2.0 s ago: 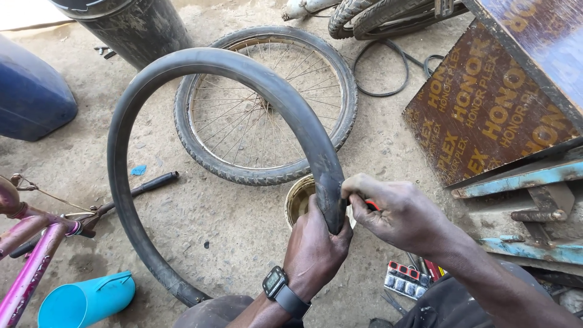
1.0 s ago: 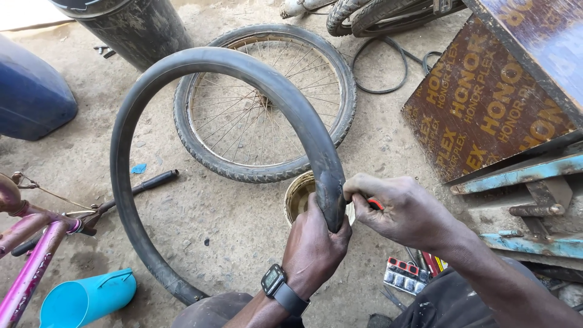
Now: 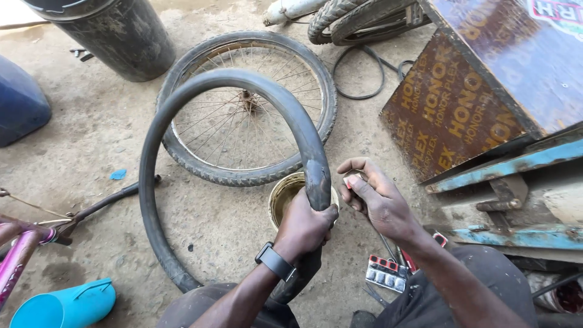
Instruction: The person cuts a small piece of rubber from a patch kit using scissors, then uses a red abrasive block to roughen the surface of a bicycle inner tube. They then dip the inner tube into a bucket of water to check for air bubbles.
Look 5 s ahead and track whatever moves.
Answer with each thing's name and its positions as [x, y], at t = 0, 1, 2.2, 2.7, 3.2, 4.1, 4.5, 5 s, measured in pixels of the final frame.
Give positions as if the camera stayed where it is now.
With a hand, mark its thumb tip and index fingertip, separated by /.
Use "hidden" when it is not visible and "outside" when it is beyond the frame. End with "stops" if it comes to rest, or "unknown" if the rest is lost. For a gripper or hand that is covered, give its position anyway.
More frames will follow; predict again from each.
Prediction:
black bicycle inner tube: [281, 98] [291, 95] [306, 100] [298, 96] [288, 90] [269, 82] [272, 90] [263, 94]
small orange-edged rubber patch: [349, 181] [352, 200] [356, 204] [354, 202] [354, 206] [348, 214] stops
left hand: [337, 209]/[327, 207] [347, 198]/[342, 196] [354, 205]/[354, 203] [354, 205]/[353, 202] [353, 203]/[342, 196] [347, 202]/[338, 205] [348, 208]/[341, 207] [347, 211]/[338, 209]
right hand: [351, 178]/[342, 168] [355, 198]/[353, 187] [356, 205]/[353, 190] [353, 210]/[356, 202] [354, 212]/[353, 207] [355, 222]/[352, 213] [350, 221]/[349, 212] [349, 219]/[348, 214]

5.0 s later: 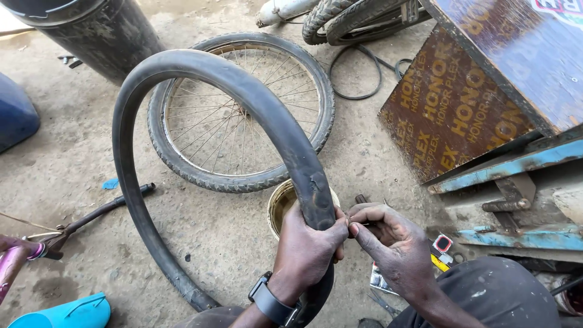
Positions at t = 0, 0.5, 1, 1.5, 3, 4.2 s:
black bicycle inner tube: [257, 98] [257, 98] [262, 100] [266, 101] [270, 102] [301, 112]
small orange-edged rubber patch: [351, 226] [349, 225] [349, 224] [351, 222] [362, 211] [398, 178]
left hand: [351, 221]/[341, 219] [349, 219]/[339, 219] [349, 217]/[342, 217] [355, 215]/[344, 215] [361, 212]/[350, 208] [382, 234]/[372, 225]
right hand: [353, 229]/[351, 224] [353, 228]/[351, 224] [355, 225]/[352, 220] [354, 224]/[352, 218] [365, 213]/[362, 214] [407, 179]/[404, 179]

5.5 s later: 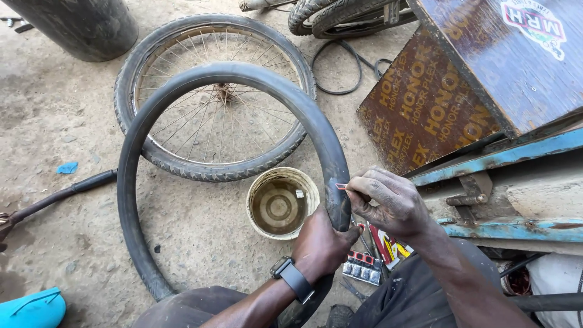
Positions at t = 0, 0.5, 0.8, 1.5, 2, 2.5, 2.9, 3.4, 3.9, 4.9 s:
left hand: [360, 229]/[338, 219] [357, 232]/[332, 215] [353, 232]/[333, 214] [354, 231]/[335, 215] [354, 230]/[336, 222] [356, 217]/[337, 213] [356, 213]/[336, 210] [355, 226]/[336, 212] stops
right hand: [348, 191]/[348, 185] [342, 198]/[345, 194] [340, 198]/[341, 194] [342, 203]/[342, 199] [357, 187]/[358, 187] [357, 195]/[359, 195] [345, 191]/[349, 191] [338, 192]/[344, 191] [340, 196]/[340, 198] [339, 200]/[334, 200]

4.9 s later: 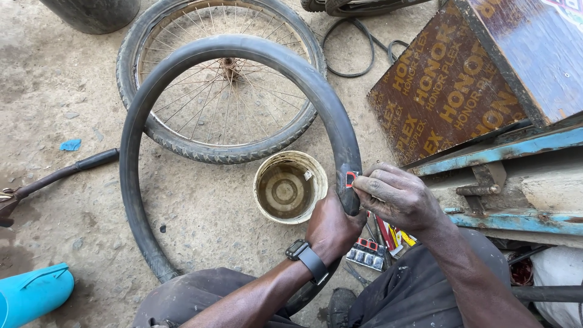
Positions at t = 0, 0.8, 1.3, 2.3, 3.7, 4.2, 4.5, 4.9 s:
black bicycle inner tube: [301, 70] [300, 71] [297, 81] [299, 77] [213, 84] [209, 194] [221, 133] [188, 133]
small orange-edged rubber patch: [352, 179] [350, 178] [342, 182] [340, 171] hidden hidden hidden hidden
left hand: [368, 209]/[347, 196] [359, 209]/[342, 199] [358, 213]/[336, 196] [365, 216]/[359, 203] [337, 128]/[317, 122] [381, 200]/[323, 155] [388, 207]/[347, 157] [364, 238]/[341, 167]
right hand: [355, 186]/[351, 186] [349, 181]/[353, 177] [336, 175]/[352, 158] [334, 173]/[342, 151] [325, 153]/[322, 127] [358, 181]/[358, 186] [355, 185]/[358, 188] [356, 200]/[356, 195]

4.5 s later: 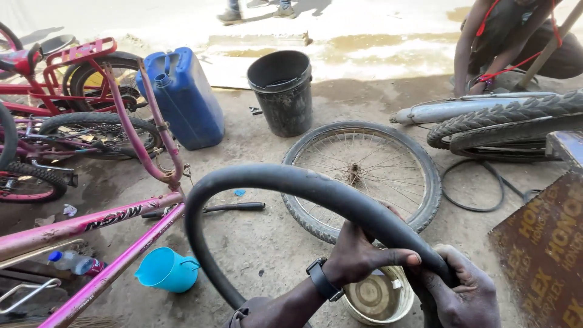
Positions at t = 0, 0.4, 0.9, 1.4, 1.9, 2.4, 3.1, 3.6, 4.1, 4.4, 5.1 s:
black bicycle inner tube: [337, 196] [322, 191] [315, 190] [316, 190] [330, 186] [350, 201] [334, 221] [339, 220] [345, 219] [389, 182] [384, 177]
left hand: [418, 260]/[404, 230] [397, 271]/[398, 233] [384, 237]/[380, 226] [386, 247]/[384, 216] [394, 230]/[386, 207] [340, 182]/[346, 174] [324, 208]/[341, 193] unknown
right hand: [414, 264]/[418, 269] [412, 274]/[413, 270] [390, 261]/[403, 230] [400, 248]/[406, 259] [398, 253]/[414, 226] [390, 273]/[388, 250] unknown

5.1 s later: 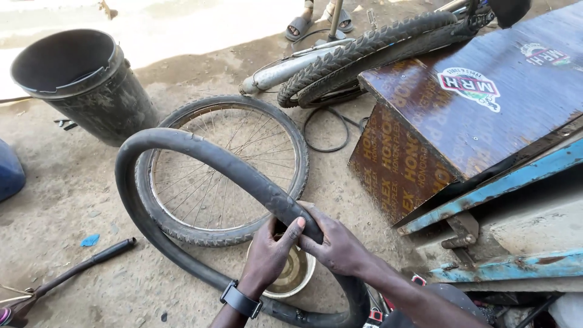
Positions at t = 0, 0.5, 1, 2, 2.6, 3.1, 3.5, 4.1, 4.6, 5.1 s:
black bicycle inner tube: [239, 171] [225, 175] [213, 176] [200, 166] [214, 160] [206, 165] [199, 157] [214, 157] [168, 159] [171, 174]
left hand: [303, 219]/[303, 218] [288, 208]/[293, 211] [293, 219]/[296, 206] [297, 212]/[295, 203] [284, 218]/[291, 204] [281, 212]/[283, 200] [259, 203]/[276, 196] [305, 208]/[309, 203] [272, 207]/[265, 194] [244, 198]/[237, 188]
right hand: [295, 235]/[287, 206] [290, 242]/[286, 201] [278, 249]/[272, 204] [321, 146]/[320, 122] [268, 243]/[268, 225] [284, 239]/[280, 228] [290, 224]/[285, 228] [313, 214]/[301, 232] [274, 163]/[281, 140] [246, 239]/[248, 207]

